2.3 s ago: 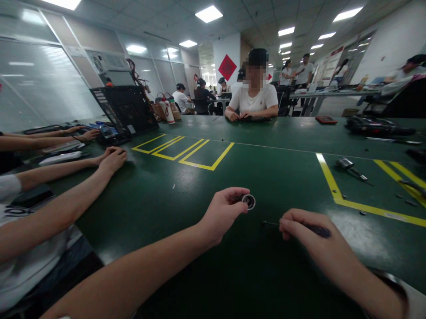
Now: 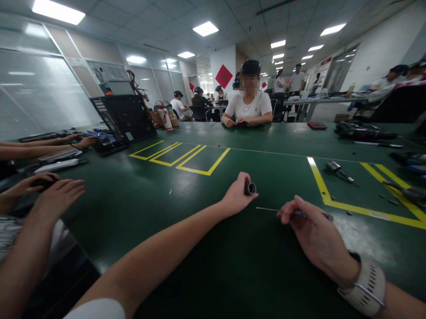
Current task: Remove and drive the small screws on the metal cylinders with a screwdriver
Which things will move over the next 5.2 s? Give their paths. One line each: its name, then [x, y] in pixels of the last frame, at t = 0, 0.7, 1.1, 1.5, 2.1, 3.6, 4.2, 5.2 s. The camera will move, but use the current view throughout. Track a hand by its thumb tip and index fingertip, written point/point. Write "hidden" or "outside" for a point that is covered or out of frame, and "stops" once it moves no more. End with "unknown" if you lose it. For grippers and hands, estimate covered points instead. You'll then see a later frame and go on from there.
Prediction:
purple-handled screwdriver: [298, 214] [287, 236] [291, 217] [287, 214] [286, 215] [288, 213] [293, 215] [286, 214]
metal cylinder with shaft: [250, 188] [258, 210] [256, 206] [257, 208] [256, 206] [255, 203] [252, 199] [251, 198]
left hand: [257, 197]/[253, 184] [267, 212]/[261, 213] [268, 213]/[261, 211] [267, 214]/[261, 212] [267, 212]/[260, 210] [263, 209]/[259, 207] [259, 204]/[257, 202] [264, 204]/[257, 202]
right hand: [294, 197]/[288, 213] [274, 227]/[273, 231] [284, 211]/[281, 218] [283, 209]/[281, 217] [282, 211]/[279, 219] [287, 205]/[288, 212] [289, 208]/[290, 215] [275, 209]/[271, 211]

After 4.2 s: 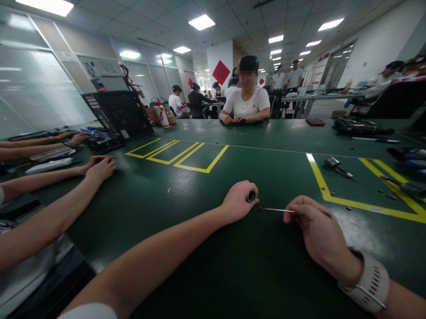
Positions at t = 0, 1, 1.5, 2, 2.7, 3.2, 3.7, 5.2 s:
purple-handled screwdriver: [293, 212] [286, 211] [282, 207] [279, 206] [280, 205] [293, 210] [293, 209] [281, 220]
right hand: [289, 204]/[290, 211] [275, 206]/[271, 208] [277, 201]/[273, 206] [279, 200]/[275, 206] [283, 198]/[280, 203] [281, 203]/[281, 210] [286, 201]/[285, 206] [270, 218]/[265, 219]

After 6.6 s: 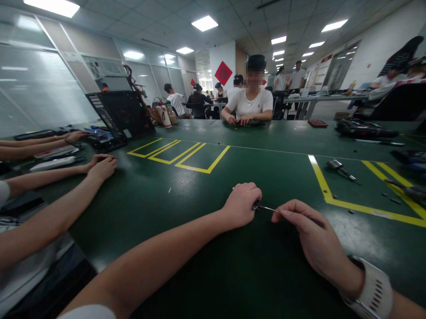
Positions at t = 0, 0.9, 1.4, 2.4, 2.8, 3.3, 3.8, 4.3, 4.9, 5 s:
purple-handled screwdriver: [285, 214] [289, 209] [289, 208] [296, 203] [338, 197] [336, 184] [336, 175] [331, 189] [298, 286] [294, 290]
metal cylinder with shaft: [256, 205] [250, 196] [245, 194] hidden hidden hidden hidden hidden hidden hidden
metal cylinder with shaft: [335, 166] [335, 166] [335, 166] [335, 166] [335, 166] [335, 166] [320, 167] [308, 183] [264, 275] [260, 275]
left hand: [252, 204]/[258, 205] [254, 202]/[255, 198] [261, 212]/[250, 199] [268, 216]/[276, 206] [266, 213]/[272, 212] [267, 214]/[265, 215] [268, 214]/[265, 214] [267, 207]/[264, 207] [296, 192]/[291, 193] [313, 194]/[307, 194]
right hand: [281, 209]/[277, 217] [285, 205]/[283, 212] [274, 202]/[271, 203] [282, 202]/[280, 196] [318, 197]/[321, 189] [322, 173]/[334, 171] [325, 180]/[328, 175] [328, 191]/[321, 187] [292, 273]/[265, 252] [286, 276]/[261, 255]

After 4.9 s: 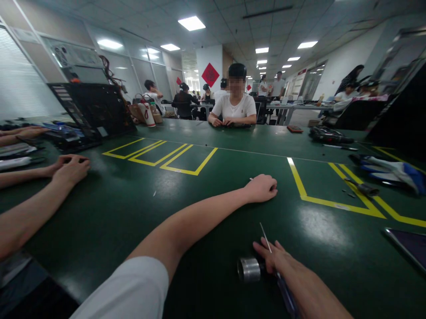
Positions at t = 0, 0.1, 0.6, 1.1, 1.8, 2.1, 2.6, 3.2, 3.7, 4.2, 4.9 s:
purple-handled screwdriver: [280, 277] [277, 281] [273, 273] [257, 259] [247, 208] [260, 192] [259, 201] [260, 200] [270, 203] [269, 203] [272, 209]
metal cylinder with shaft: [251, 269] [247, 270] [249, 268] [235, 251] [214, 217] [213, 211] [213, 210] [210, 207] [214, 197] [224, 196] [256, 223]
left hand: [278, 191]/[273, 192] [291, 193]/[286, 193] [335, 204]/[326, 196] [274, 185]/[277, 184] [223, 228]/[232, 201] [222, 220]/[229, 203] [223, 220]/[228, 207] [217, 193]/[220, 200] [211, 200]/[221, 187] [229, 196]/[232, 184] [262, 216]/[263, 204]
right hand: [275, 266]/[251, 249] [270, 269]/[248, 253] [263, 275]/[259, 283] [261, 265]/[244, 265] [238, 211]/[236, 212] [257, 187]/[250, 193] [248, 204]/[245, 202] [250, 200]/[248, 204] [254, 200]/[264, 214] [252, 206]/[262, 217] [255, 219]/[261, 231]

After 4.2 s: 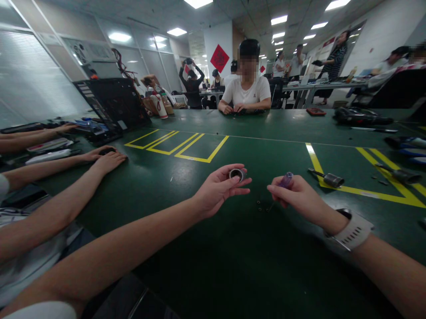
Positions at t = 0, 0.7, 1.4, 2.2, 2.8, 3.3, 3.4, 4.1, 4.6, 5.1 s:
purple-handled screwdriver: [282, 186] [286, 192] [288, 188] [290, 192] [280, 213] [281, 211] [282, 211] [299, 187] [283, 190] [283, 190]
metal cylinder with shaft: [236, 175] [263, 198] [251, 180] [252, 182] [248, 185] stops
left hand: [241, 180]/[244, 169] [274, 200]/[277, 188] [250, 186]/[255, 170] [252, 188]/[254, 172] [253, 185]/[254, 176] [251, 185]/[253, 176] [250, 184]/[253, 176] [250, 185]/[251, 178] stops
right hand: [264, 189]/[275, 200] [268, 202]/[274, 213] [269, 198]/[280, 207] [272, 190]/[273, 201] [265, 210]/[261, 215] [266, 208]/[262, 214] [265, 209]/[262, 215] [281, 181]/[284, 195] [268, 185]/[275, 197] [275, 178]/[280, 190]

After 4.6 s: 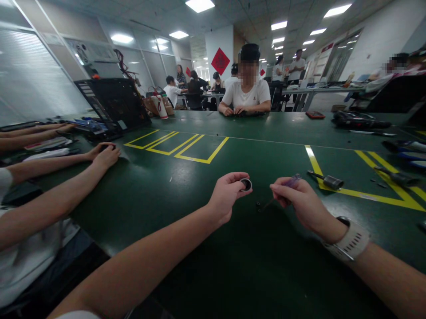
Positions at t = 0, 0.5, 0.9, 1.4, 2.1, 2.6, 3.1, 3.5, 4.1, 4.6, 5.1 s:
purple-handled screwdriver: [283, 191] [283, 191] [281, 203] [280, 209] [275, 211] [274, 214] [274, 217] [279, 214] [284, 188] [282, 190] [286, 193]
left hand: [247, 184]/[249, 176] [247, 186]/[249, 176] [251, 187]/[251, 177] [252, 187]/[252, 177] [253, 193]/[255, 176] [253, 188]/[253, 176] [251, 187]/[252, 176] [250, 185]/[252, 178] [251, 188]/[249, 173] [251, 188]/[248, 174] [252, 185]/[253, 174]
right hand: [268, 185]/[275, 198] [275, 179]/[280, 191] [266, 201]/[264, 208] [265, 206]/[263, 210] [260, 205]/[258, 210] [261, 210]/[257, 212] [262, 212]/[257, 214] [266, 207]/[263, 212] [275, 179]/[280, 191] [275, 179]/[279, 191] [271, 190]/[268, 198]

